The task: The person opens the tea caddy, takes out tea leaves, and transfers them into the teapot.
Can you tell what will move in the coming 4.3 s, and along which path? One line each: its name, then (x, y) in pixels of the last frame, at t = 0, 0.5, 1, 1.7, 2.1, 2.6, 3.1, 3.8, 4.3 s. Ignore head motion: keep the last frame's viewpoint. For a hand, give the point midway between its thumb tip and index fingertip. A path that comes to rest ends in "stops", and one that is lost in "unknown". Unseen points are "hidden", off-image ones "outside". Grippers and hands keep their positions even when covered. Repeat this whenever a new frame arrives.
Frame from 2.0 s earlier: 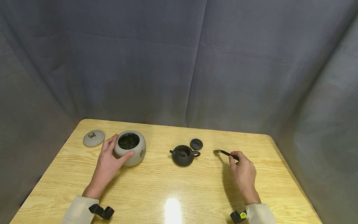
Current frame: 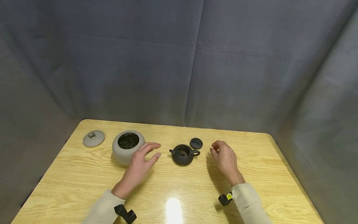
small black teapot lid: (196, 144) (196, 144) (196, 143) (198, 139) (190, 144) (182, 150) stops
left hand: (163, 148) (171, 147) (174, 148) (175, 148) (175, 148) (175, 148) (175, 148) (172, 145) (152, 154)
right hand: (210, 146) (196, 139) (195, 139) (197, 137) (190, 141) (183, 147) (183, 148) (183, 147) (176, 149)

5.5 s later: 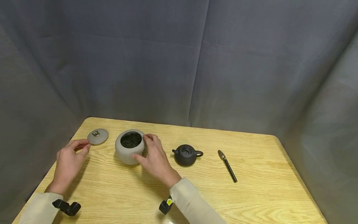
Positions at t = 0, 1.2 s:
left hand: (95, 141) (103, 131)

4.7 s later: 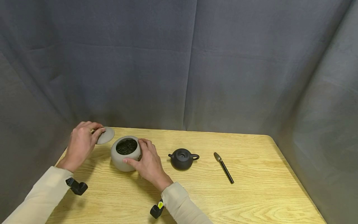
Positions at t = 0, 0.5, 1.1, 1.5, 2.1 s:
gray tea caddy lid with ring pull: (104, 135) (118, 140) (127, 144) stops
left hand: (110, 128) (123, 133) (132, 136) stops

